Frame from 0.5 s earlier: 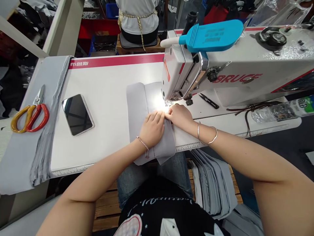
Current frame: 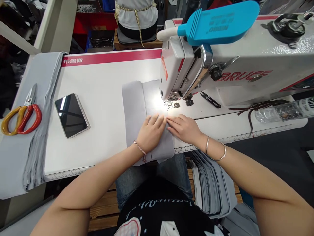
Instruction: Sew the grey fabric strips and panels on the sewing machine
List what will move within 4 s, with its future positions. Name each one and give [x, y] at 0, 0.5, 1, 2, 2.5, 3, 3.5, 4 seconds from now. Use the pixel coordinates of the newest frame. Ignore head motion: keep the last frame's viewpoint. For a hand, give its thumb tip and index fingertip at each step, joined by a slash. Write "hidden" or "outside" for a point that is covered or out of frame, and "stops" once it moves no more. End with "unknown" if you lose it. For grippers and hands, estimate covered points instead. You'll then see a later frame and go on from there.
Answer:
grey fabric panel: [147, 121] [148, 119] [147, 119] [148, 118] [148, 118] [147, 116] [149, 115] [154, 122]
left hand: [163, 127]/[166, 118] [161, 129]/[165, 120] [161, 125]/[165, 117] [161, 122]/[164, 114] [161, 124]/[165, 116] [161, 122]/[164, 113] [160, 130]/[166, 126] [169, 127]/[163, 127]
right hand: [167, 127]/[167, 121] [166, 128]/[167, 120] [166, 126]/[166, 118] [164, 126]/[165, 115] [165, 131]/[166, 119] [164, 128]/[166, 116] [179, 157]/[177, 157] [168, 165]/[166, 167]

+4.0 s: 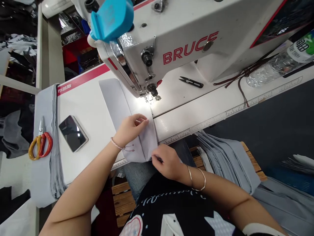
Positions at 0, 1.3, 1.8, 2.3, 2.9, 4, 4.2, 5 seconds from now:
grey fabric panel: [132, 120] [136, 123] [137, 118] [134, 117] [133, 115] stops
left hand: [149, 121]/[147, 122] [148, 118]/[138, 122] [142, 115]/[143, 115] [142, 113]/[144, 110] [148, 119]/[144, 108] [145, 123]/[149, 114] stops
right hand: [153, 156]/[153, 158] [142, 121]/[142, 119] [143, 105]/[145, 104] [143, 107]/[143, 104] [147, 108]/[151, 106] [149, 121]/[150, 115] [148, 120]/[149, 113] [151, 123]/[149, 114]

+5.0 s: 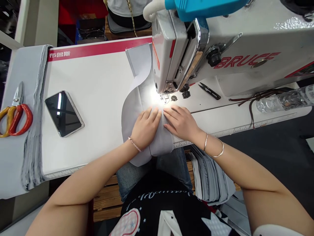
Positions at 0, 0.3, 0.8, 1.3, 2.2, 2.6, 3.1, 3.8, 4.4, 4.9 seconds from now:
left hand: [157, 121]/[161, 111] [160, 126]/[161, 114] [160, 123]/[160, 111] [159, 120]/[159, 107] [152, 128]/[159, 125] [156, 132]/[161, 128] unknown
right hand: [163, 123]/[162, 113] [164, 127]/[163, 115] [162, 125]/[163, 113] [161, 122]/[163, 109] [175, 152]/[173, 150] [167, 159]/[170, 164] [144, 158]/[144, 159] [136, 163]/[143, 158] [162, 103]/[161, 107] [157, 107]/[161, 105]

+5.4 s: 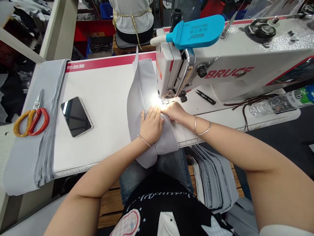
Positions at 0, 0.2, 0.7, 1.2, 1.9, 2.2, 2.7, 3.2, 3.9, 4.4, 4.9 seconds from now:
grey fabric panel: [149, 113] [148, 113] [148, 119] [147, 117] [147, 112] [147, 112] [148, 112] [147, 115] [150, 120] [147, 124] [144, 118]
left hand: [162, 118]/[160, 108] [162, 120]/[160, 108] [161, 123]/[164, 117] [160, 122]/[163, 115] [160, 121]/[163, 115] [161, 125]/[163, 117] [161, 121]/[163, 114] [160, 119]/[162, 112] [157, 134]/[161, 131] [162, 132]/[162, 127] [163, 122]/[154, 120]
right hand: [160, 111]/[168, 111] [160, 111]/[167, 114] [166, 120]/[165, 118] [164, 120]/[164, 116] [165, 122]/[164, 115] [165, 125]/[164, 117] [165, 122]/[163, 114] [165, 120]/[163, 113] [174, 150]/[175, 151] [164, 150]/[166, 152] [146, 147]/[146, 146]

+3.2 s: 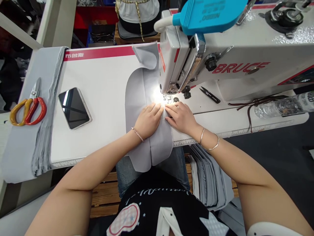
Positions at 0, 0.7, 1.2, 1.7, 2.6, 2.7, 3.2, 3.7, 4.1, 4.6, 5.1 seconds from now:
grey fabric panel: [148, 110] [150, 116] [147, 120] [144, 114] [149, 121] [149, 120] [150, 120] [149, 119] stops
left hand: [161, 116]/[163, 108] [157, 130]/[161, 128] [162, 129]/[162, 124] [164, 119]/[154, 116] [162, 115]/[154, 115] [162, 115]/[156, 118] [159, 110]/[156, 115] [161, 113]/[164, 105] [163, 119]/[162, 105] [163, 121]/[166, 114] [164, 120]/[166, 113]
right hand: [165, 117]/[165, 109] [174, 148]/[174, 149] [163, 148]/[165, 150] [144, 143]/[145, 142] [162, 102]/[162, 108] [160, 102]/[161, 107] [157, 108]/[163, 106] [159, 108]/[162, 106] [164, 109]/[168, 108] [168, 116]/[165, 112] [166, 117]/[165, 111]

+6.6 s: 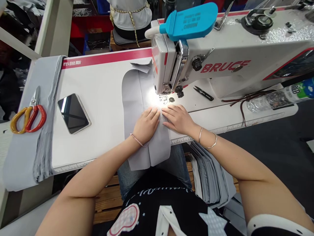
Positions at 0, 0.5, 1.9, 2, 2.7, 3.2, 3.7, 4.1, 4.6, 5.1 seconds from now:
grey fabric panel: [145, 116] [144, 114] [146, 114] [146, 113] [146, 113] [146, 113] [145, 110] [144, 107] stops
left hand: [158, 120]/[160, 112] [158, 116]/[160, 108] [157, 113]/[160, 110] [158, 113]/[161, 111] [159, 118]/[161, 113] [157, 121]/[161, 113] [156, 118]/[160, 110] [155, 115]/[159, 107] [157, 119]/[161, 112] [157, 118]/[161, 111]
right hand: [162, 122]/[161, 113] [161, 120]/[160, 110] [156, 114]/[163, 109] [157, 113]/[163, 109] [163, 113]/[164, 113] [162, 118]/[162, 112] [161, 117]/[161, 110] [160, 115]/[160, 107] [162, 118]/[161, 111] [161, 118]/[161, 109]

